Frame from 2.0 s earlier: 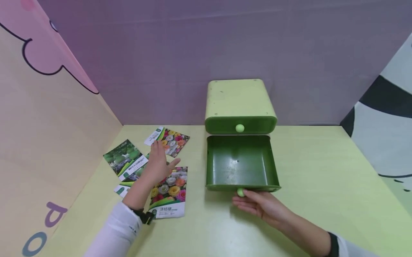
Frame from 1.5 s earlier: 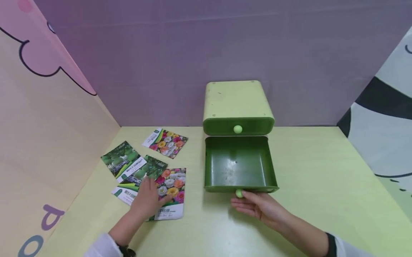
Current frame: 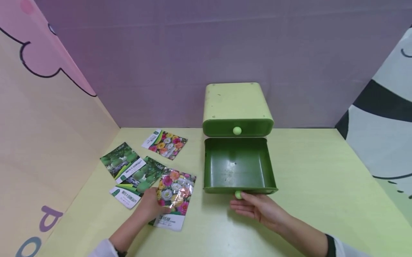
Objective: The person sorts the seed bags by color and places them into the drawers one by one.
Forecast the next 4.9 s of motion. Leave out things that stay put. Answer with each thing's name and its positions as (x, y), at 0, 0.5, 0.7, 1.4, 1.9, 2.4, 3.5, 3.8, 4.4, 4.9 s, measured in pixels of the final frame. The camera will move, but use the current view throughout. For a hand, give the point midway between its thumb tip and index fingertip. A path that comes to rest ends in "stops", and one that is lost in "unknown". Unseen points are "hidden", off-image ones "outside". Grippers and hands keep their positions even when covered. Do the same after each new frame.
flower seed packet: (174, 199) (167, 194) (162, 187) (168, 171) (208, 178) (223, 186) (236, 181) (240, 174) (237, 160) (237, 161)
left hand: (165, 200) (158, 194) (155, 189) (162, 175) (198, 182) (214, 188) (197, 169) (167, 141) (165, 134) (168, 142)
right hand: (238, 196) (238, 197) (238, 197) (234, 206) (238, 190) (241, 193) (253, 182) (258, 173) (254, 158) (254, 159)

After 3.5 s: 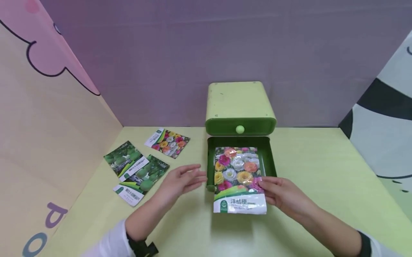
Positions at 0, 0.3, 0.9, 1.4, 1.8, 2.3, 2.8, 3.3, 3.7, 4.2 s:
flower seed packet: (238, 180) (242, 173) (239, 159) (240, 160) stops
flower seed packet: (167, 142) (167, 142) (171, 142) (171, 142) (170, 142) (168, 141) (162, 142) (157, 137) (154, 131) hidden
left hand: (200, 167) (170, 139) (168, 133) (171, 140) (174, 142) (179, 140) (172, 138) (166, 135) (159, 130) unknown
right hand: (256, 181) (261, 172) (257, 157) (256, 157) (258, 154) (260, 154) (258, 152) stops

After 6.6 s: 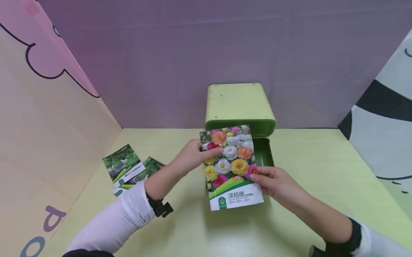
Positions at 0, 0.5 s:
left hand: (223, 146) (222, 105)

